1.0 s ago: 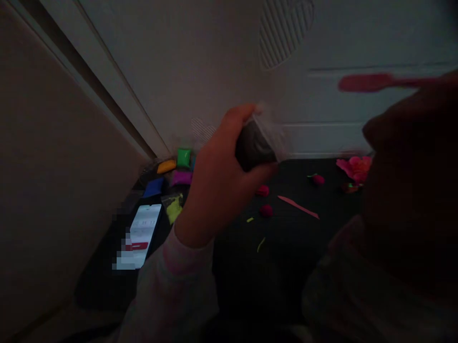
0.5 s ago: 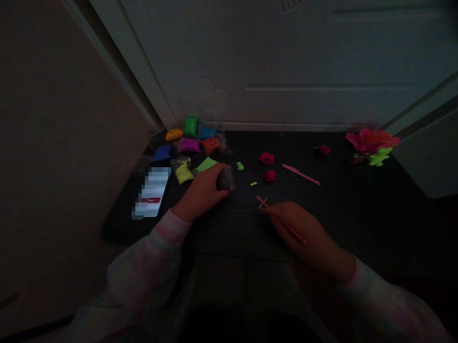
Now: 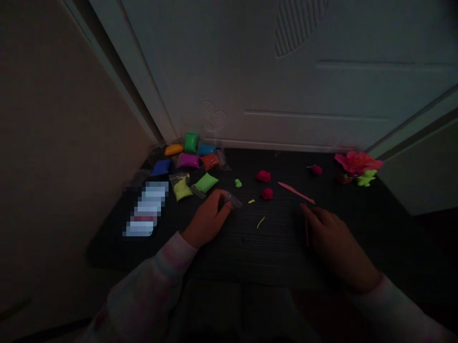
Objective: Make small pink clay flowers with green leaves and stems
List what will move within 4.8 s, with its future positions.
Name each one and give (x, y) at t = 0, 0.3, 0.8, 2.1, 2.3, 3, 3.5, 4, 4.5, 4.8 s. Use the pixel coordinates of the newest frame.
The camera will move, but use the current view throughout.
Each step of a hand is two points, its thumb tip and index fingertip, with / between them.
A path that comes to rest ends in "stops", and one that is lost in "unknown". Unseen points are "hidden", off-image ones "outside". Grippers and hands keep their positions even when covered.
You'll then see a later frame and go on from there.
small plastic bag of dark clay: (229, 201) (238, 207) (239, 209) (240, 205) (239, 205) (240, 207) stops
thin pink sculpting tool with paddle tip: (306, 227) (303, 214) stops
left hand: (230, 204)/(229, 199) (239, 207)/(239, 203) (238, 201)/(239, 202) (235, 204)/(238, 206) (234, 204)/(237, 207) (230, 204)/(233, 205) (233, 204)/(234, 204) (241, 205)/(240, 207) (237, 206)/(238, 209) (233, 207)/(235, 210)
right hand: (307, 225)/(298, 208) (253, 216)/(248, 207) (246, 205)/(242, 206) (247, 205)/(243, 208) (246, 204)/(243, 207) (251, 204)/(244, 206) (254, 203)/(247, 203) (249, 204)/(243, 205) stops

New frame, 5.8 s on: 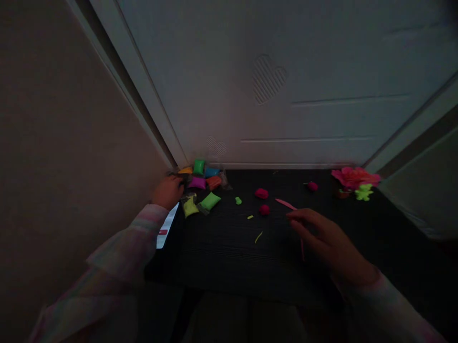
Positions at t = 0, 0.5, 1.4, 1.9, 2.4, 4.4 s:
tiny piece of dark clay: hidden hidden hidden (294, 219) (299, 253) hidden
left hand: (187, 188)/(189, 185) (244, 257)/(246, 257) (260, 215)/(258, 220) (259, 227)/(264, 218) (265, 267)/(259, 218) (249, 245)/(274, 230)
right hand: (293, 225)/(285, 218) (311, 249)/(306, 244) (285, 226)/(279, 218) (298, 239)/(290, 225) (317, 288)/(295, 259) unknown

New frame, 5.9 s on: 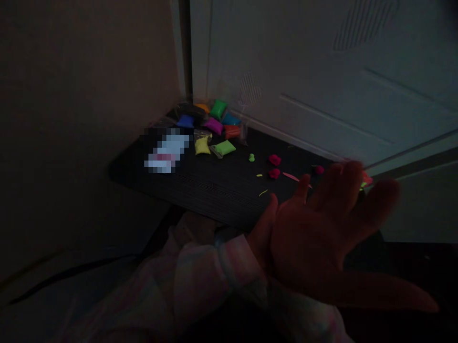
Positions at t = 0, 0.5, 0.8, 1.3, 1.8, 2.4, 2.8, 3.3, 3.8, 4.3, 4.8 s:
tiny piece of dark clay: hidden hidden hidden (271, 225) (264, 220) (275, 204) (276, 204) (277, 202) (281, 202) (284, 202) (288, 202)
right hand: (323, 223)/(384, 166) (279, 200)/(370, 170) (280, 197)/(363, 182) (337, 220)/(331, 202) (266, 229)/(261, 226) (278, 216)/(273, 207) (278, 222)/(274, 209) (278, 222)/(275, 208) (308, 212)/(305, 203) (305, 210)/(306, 210) (292, 208)/(289, 205)

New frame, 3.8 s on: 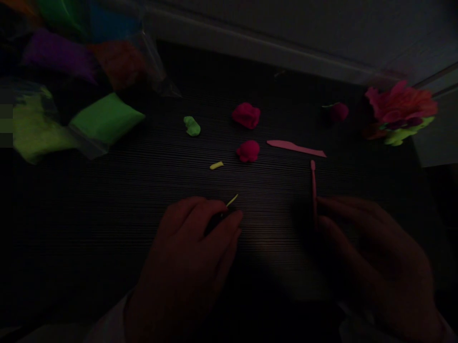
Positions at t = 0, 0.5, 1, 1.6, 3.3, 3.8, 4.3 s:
thin pink sculpting tool with paddle tip: (314, 195) (314, 195) (314, 195) (314, 195) (332, 228) (333, 221) hidden
tiny piece of dark clay: (264, 217) (270, 219) (278, 222) (262, 225) stops
right hand: (321, 227)/(313, 205) (314, 219)/(314, 212) (288, 229)/(280, 222) (307, 216)/(304, 206) (323, 228)/(309, 223) (328, 226)/(310, 219) unknown

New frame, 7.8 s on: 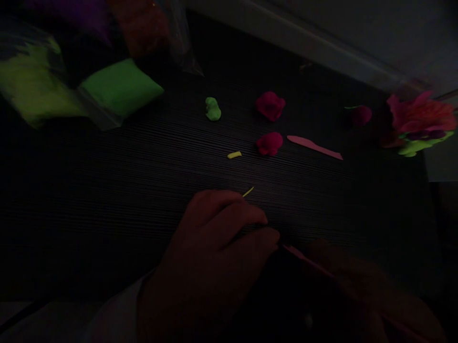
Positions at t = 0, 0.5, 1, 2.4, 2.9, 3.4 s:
thin pink sculpting tool with paddle tip: hidden hidden (348, 261) hidden (365, 218) (365, 218)
tiny piece of dark clay: (281, 242) hidden hidden hidden (334, 156) hidden
left hand: (267, 243)/(279, 237) (268, 241)/(280, 238) (268, 246)/(278, 244) (359, 178)/(344, 192) (314, 141)/(321, 160) (297, 119)/(318, 140)

